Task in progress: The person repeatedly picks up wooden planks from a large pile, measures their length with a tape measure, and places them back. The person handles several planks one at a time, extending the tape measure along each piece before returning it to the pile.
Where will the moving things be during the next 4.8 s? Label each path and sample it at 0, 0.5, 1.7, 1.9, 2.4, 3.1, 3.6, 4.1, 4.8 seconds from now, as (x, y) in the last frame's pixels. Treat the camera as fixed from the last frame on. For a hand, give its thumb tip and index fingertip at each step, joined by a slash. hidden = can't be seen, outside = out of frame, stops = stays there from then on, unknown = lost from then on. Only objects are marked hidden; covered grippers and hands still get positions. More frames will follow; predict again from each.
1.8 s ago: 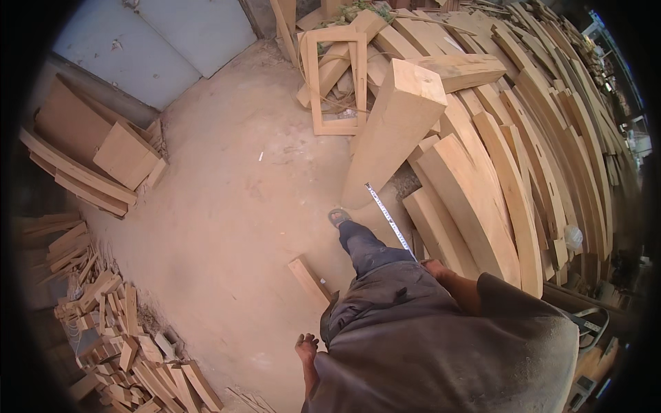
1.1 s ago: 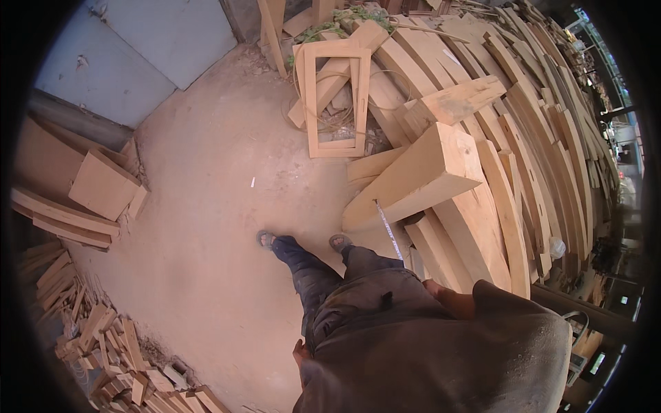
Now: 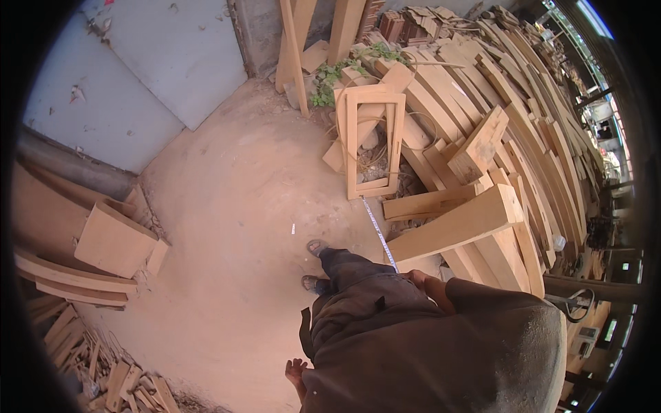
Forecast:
yellow tape measure: (400, 274) (393, 265) (396, 233) (372, 251) (290, 189) (253, 143) (288, 140) (291, 159) (282, 130)
pair of rectangular wooden frames: (373, 141) (373, 141) (373, 141) (373, 141) (367, 157) (394, 206) stops
short thick wooden plank: (368, 117) (368, 117) (368, 117) (368, 117) (368, 117) (371, 117) (362, 116) (361, 108) (298, 133)
left hand: (293, 359)/(292, 362) (272, 332)/(265, 335) (311, 109)/(301, 110) (349, 94)/(339, 87) (366, 106)/(360, 108) (410, 84)/(408, 74) (409, 77)/(401, 72) (397, 65)/(394, 63) (304, 80)/(301, 86)
right hand: (400, 281)/(392, 282) (391, 269)/(383, 270) (401, 224)/(397, 224) (380, 245)/(374, 244) (291, 187)/(280, 186) (262, 154)/(259, 145) (297, 152)/(295, 145) (302, 169)/(298, 161) (299, 134)/(296, 129)

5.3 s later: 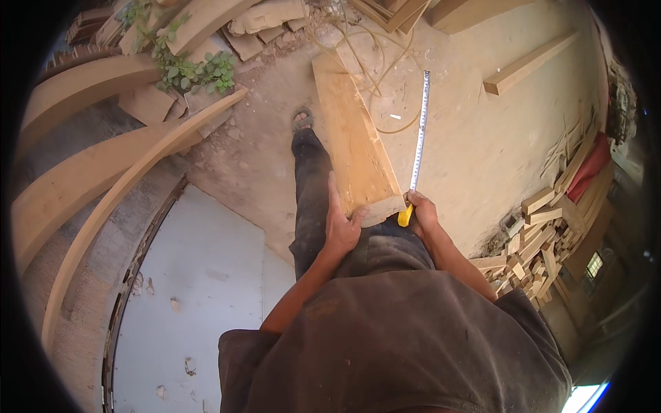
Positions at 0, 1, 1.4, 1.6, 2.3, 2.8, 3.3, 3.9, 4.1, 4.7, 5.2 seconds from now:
yellow tape measure: (406, 215) (414, 217) (417, 202) (402, 186) (342, 122) (410, 257) (422, 250) stops
short thick wooden plank: (355, 139) (350, 152) (342, 153) (343, 155) (351, 156) (354, 164) (357, 160) (359, 157) stops
left hand: (367, 205)/(332, 176) (383, 177)/(373, 179) (358, 188)/(358, 184) (361, 199)/(356, 190) (370, 214)/(350, 201) (373, 198)/(361, 187) (381, 192)/(374, 182) (384, 193)/(371, 181) (385, 193)/(371, 183) stops
right hand: (409, 190)/(403, 195) (419, 197)/(415, 202) (409, 180)/(408, 190) (391, 167)/(393, 173) (337, 110)/(339, 115) (403, 231)/(400, 243) (413, 228)/(408, 237) (414, 227)/(407, 233) (414, 228)/(406, 233) (416, 228)/(410, 235) (416, 229)/(411, 236)

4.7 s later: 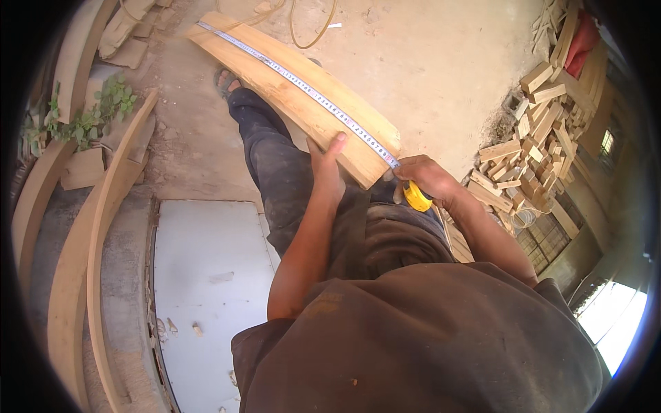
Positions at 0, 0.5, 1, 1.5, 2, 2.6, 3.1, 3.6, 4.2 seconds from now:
yellow tape measure: (417, 196) (417, 198) (434, 133) (474, 124) (439, 171) (417, 184) (416, 198) (414, 206) (406, 192)
short thick wooden plank: (302, 91) (298, 89) (280, 82) (216, 50) (102, 34) (91, 61) (91, 61) (91, 61) hidden
left hand: (343, 137)/(321, 128) (345, 138)/(323, 125) (294, 120)/(309, 107) (118, 68)/(160, 34) unknown
right hand: (396, 171)/(392, 180) (397, 172)/(394, 182) (417, 100)/(418, 107) (474, 88)/(464, 99) (444, 143)/(434, 149) (419, 166)/(412, 170) (412, 202)/(413, 203) (414, 207)/(411, 207) (408, 190)/(402, 191)

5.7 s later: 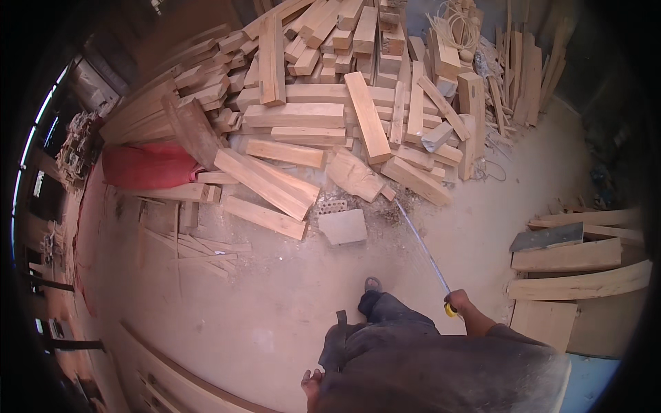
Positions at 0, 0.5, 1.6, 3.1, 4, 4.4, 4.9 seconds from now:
yellow tape measure: (451, 308) (416, 281) (386, 238) (373, 221) (305, 128) (325, 63) (296, 37)
left hand: (317, 372)/(311, 370) (286, 329)/(289, 332) (240, 264)/(238, 269) (241, 256)/(239, 258) (306, 120)/(316, 125) (326, 58)/(334, 64) (304, 38)/(301, 38)
right hand: (444, 302)/(446, 301) (413, 267)/(409, 272) (383, 223)/(380, 229) (371, 206)/(368, 212) (304, 112)/(304, 113) (357, 58)/(363, 60) (353, 29)/(365, 34)

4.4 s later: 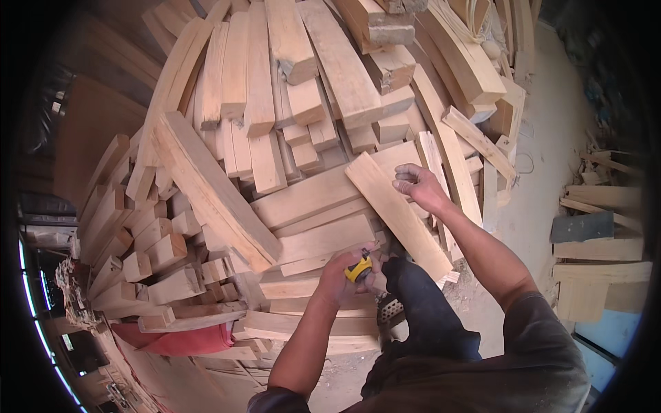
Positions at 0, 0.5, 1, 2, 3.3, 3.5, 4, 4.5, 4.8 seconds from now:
yellow tape measure: (358, 269) (267, 261) (254, 217) (239, 157) hidden hidden (178, 75) (200, 85) (190, 107)
long pale rough-edged plank: (289, 36) (289, 36) (289, 36) (302, 51) (283, 60) (273, 65) (228, 57) (228, 58) (232, 48)
left hand: (354, 256)/(371, 253) (283, 250)/(271, 241) (290, 242)/(287, 238) (248, 148)/(249, 159) (276, 96)/(291, 90) (273, 114)/(291, 106) (192, 72)/(191, 75) (202, 84)/(196, 82) (196, 103)/(191, 105)
right hand: (392, 190)/(395, 177) (325, 81)/(347, 75) (288, 69)/(313, 39) (328, 107)/(359, 99) (352, 109)/(344, 114) (362, 139)/(352, 141) (243, 114)/(234, 127) (208, 129)/(211, 137) (316, 130)/(325, 135)

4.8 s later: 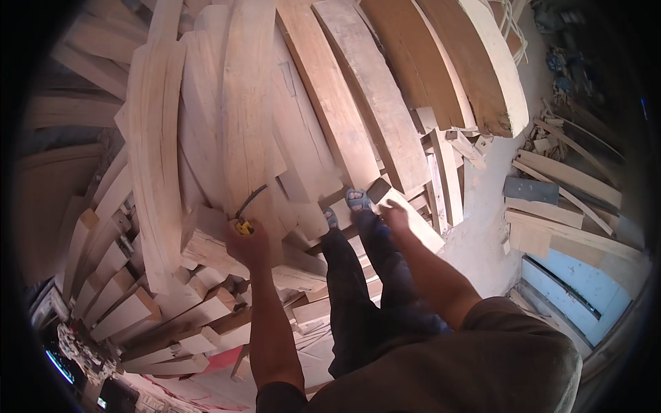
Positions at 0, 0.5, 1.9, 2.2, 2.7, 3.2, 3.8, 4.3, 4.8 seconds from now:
yellow tape measure: (244, 227) (231, 232) (377, 234) (370, 235) (309, 150) (343, 124) (352, 121) stops
dusty grey wooden plank: (379, 93) (382, 106) (431, 231) (415, 231) (320, 157) (297, 112) stops
orange-tinted knotty plank: (329, 90) (329, 90) (329, 90) (329, 90) (329, 90) (329, 90) (368, 90) (367, 98) (405, 159)
left hand: (250, 219)/(240, 222) (240, 224)/(232, 224) (380, 220)/(386, 215) (373, 216)/(381, 209) (310, 137)/(311, 138) (349, 125)/(340, 106) (356, 117)/(355, 101) stops
right hand: (379, 208)/(380, 203) (436, 177)/(423, 179) (466, 334)/(463, 313) (464, 329)/(462, 307) (395, 244)/(404, 229) (400, 198)/(394, 195) (399, 154)/(375, 158) (394, 164)/(376, 168) (429, 248)/(412, 243)

